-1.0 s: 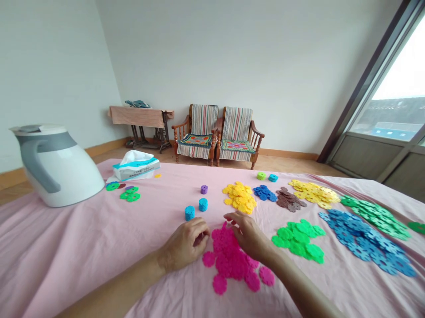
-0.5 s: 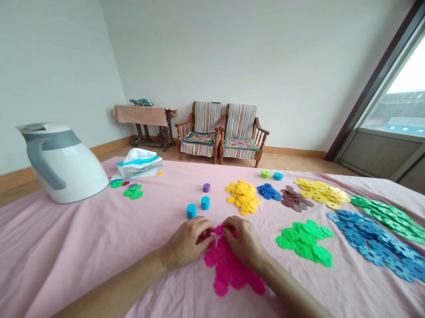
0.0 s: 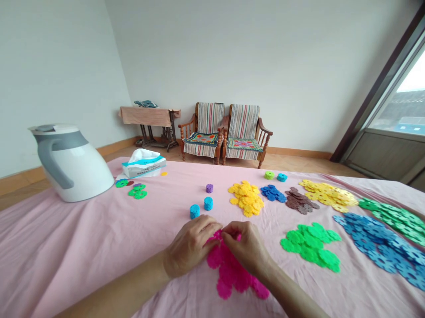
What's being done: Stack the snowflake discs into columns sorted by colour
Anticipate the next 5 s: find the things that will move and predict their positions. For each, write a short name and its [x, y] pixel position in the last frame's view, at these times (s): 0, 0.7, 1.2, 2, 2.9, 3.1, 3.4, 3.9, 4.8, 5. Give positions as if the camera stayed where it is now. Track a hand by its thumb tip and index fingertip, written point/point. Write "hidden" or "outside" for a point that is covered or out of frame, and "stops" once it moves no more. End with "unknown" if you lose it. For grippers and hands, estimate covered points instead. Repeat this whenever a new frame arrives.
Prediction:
magenta snowflake disc: [218, 234] [220, 234] [186, 227] hidden hidden hidden hidden hidden hidden hidden
magenta snowflake disc: hidden hidden [212, 244] [211, 244] [183, 229] [183, 229] [182, 231] [180, 231] [180, 231] hidden
magenta snowflake disc: hidden hidden hidden hidden [213, 245] [213, 245] [213, 245] [210, 245] [182, 222] [182, 230]
left hand: [220, 239]/[226, 230] [221, 241]/[223, 234] [186, 233]/[190, 226] [208, 254]/[217, 245] [181, 233]/[187, 230] [181, 234]/[187, 231] [181, 235]/[187, 230] [212, 255]/[220, 245] [178, 228]/[188, 220] [179, 234]/[187, 228]
right hand: [227, 234]/[220, 241] [227, 227]/[225, 239] [244, 216]/[244, 227] [245, 217]/[245, 227] [244, 217]/[245, 228] [244, 217]/[245, 228] [244, 220]/[244, 230] [234, 229]/[229, 234] [237, 227]/[233, 230] [237, 228]/[233, 231]

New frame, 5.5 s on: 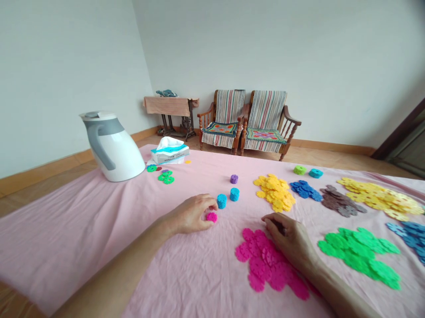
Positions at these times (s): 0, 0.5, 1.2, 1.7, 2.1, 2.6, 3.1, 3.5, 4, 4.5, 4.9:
magenta snowflake disc: [243, 251] [242, 249] [210, 211] [211, 217] [212, 217] [212, 217] [212, 217] hidden hidden hidden hidden
magenta snowflake disc: hidden hidden [240, 249] [240, 249] [240, 249] [239, 247] [209, 208] [211, 217] stops
left hand: [211, 220]/[218, 215] [251, 271]/[247, 248] [209, 216]/[211, 210] [210, 221]/[214, 217] [219, 222]/[221, 214] [244, 262]/[248, 250] [209, 212]/[212, 208] [211, 221]/[214, 216] [210, 221]/[214, 218] [208, 223]/[214, 219] [220, 221]/[222, 210]

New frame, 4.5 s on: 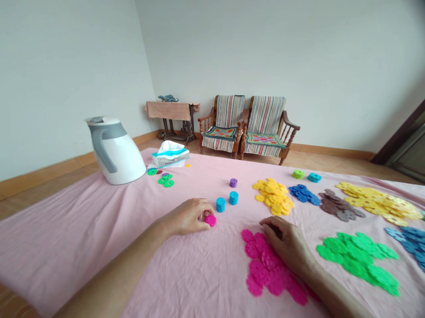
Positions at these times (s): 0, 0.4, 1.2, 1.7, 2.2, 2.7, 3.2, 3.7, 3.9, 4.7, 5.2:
magenta snowflake disc: [247, 236] [247, 236] [242, 239] [211, 214] [211, 218] [212, 219] [211, 219] [211, 219] [211, 219] hidden hidden
magenta snowflake disc: hidden hidden hidden [247, 239] [247, 239] [247, 239] [247, 239] [247, 239] [244, 239] [212, 216] [212, 218]
left hand: [208, 226]/[214, 222] [219, 224]/[222, 213] [243, 248]/[254, 237] [209, 218]/[219, 209] [210, 223]/[222, 212] [208, 223]/[221, 213] [215, 221]/[223, 212] [246, 248]/[256, 239] [245, 249]/[252, 243] [210, 222]/[216, 217] [210, 224]/[214, 220]

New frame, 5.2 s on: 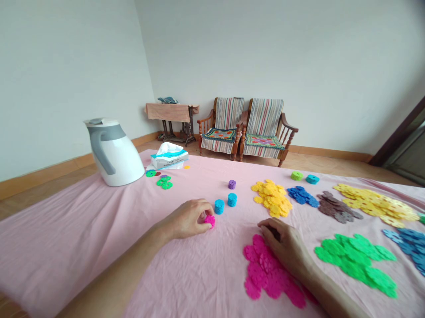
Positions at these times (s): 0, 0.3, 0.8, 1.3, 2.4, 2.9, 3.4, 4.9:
magenta snowflake disc: hidden hidden hidden [251, 252] [249, 252] [209, 213] [209, 219] [210, 221]
left hand: [208, 226]/[212, 222] [208, 225]/[211, 223] [207, 225]/[209, 223] [207, 225]/[209, 223] [252, 267]/[255, 252] [210, 219]/[213, 214] [209, 226]/[214, 220] [252, 268]/[254, 253]

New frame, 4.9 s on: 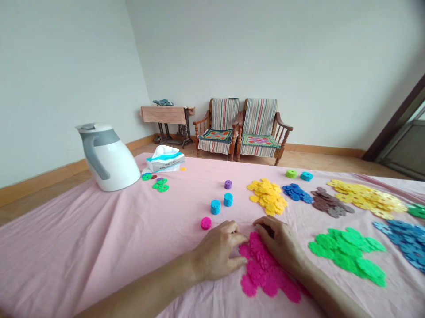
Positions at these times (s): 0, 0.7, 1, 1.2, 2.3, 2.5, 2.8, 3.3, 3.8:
magenta snowflake disc: [244, 250] [206, 219] stops
magenta snowflake disc: hidden hidden hidden hidden hidden [248, 282] [248, 282] [245, 276] [230, 252]
magenta snowflake disc: hidden hidden hidden hidden hidden [250, 289] [250, 289] [248, 283] [240, 259]
left hand: [248, 266]/[250, 252] [207, 225]/[210, 220] [207, 225]/[208, 220] [208, 225]/[209, 221] [206, 225]/[206, 221] [207, 226]/[206, 220] [222, 233]/[222, 228] [253, 301]/[250, 273] [231, 264]/[235, 254]

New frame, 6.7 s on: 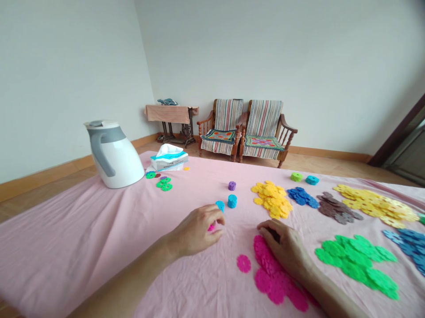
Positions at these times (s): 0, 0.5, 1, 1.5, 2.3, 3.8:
magenta snowflake disc: [244, 263] [242, 260] [223, 230] [209, 221] stops
left hand: [220, 230]/[224, 229] [245, 273]/[246, 263] [220, 237]/[225, 230] [208, 224]/[210, 219] [208, 225]/[210, 220] [272, 303]/[273, 279]
right hand: [263, 229]/[258, 233] [263, 228]/[257, 233] [264, 229]/[257, 232] [264, 229]/[257, 232] [264, 229]/[257, 232] [271, 219]/[266, 226]

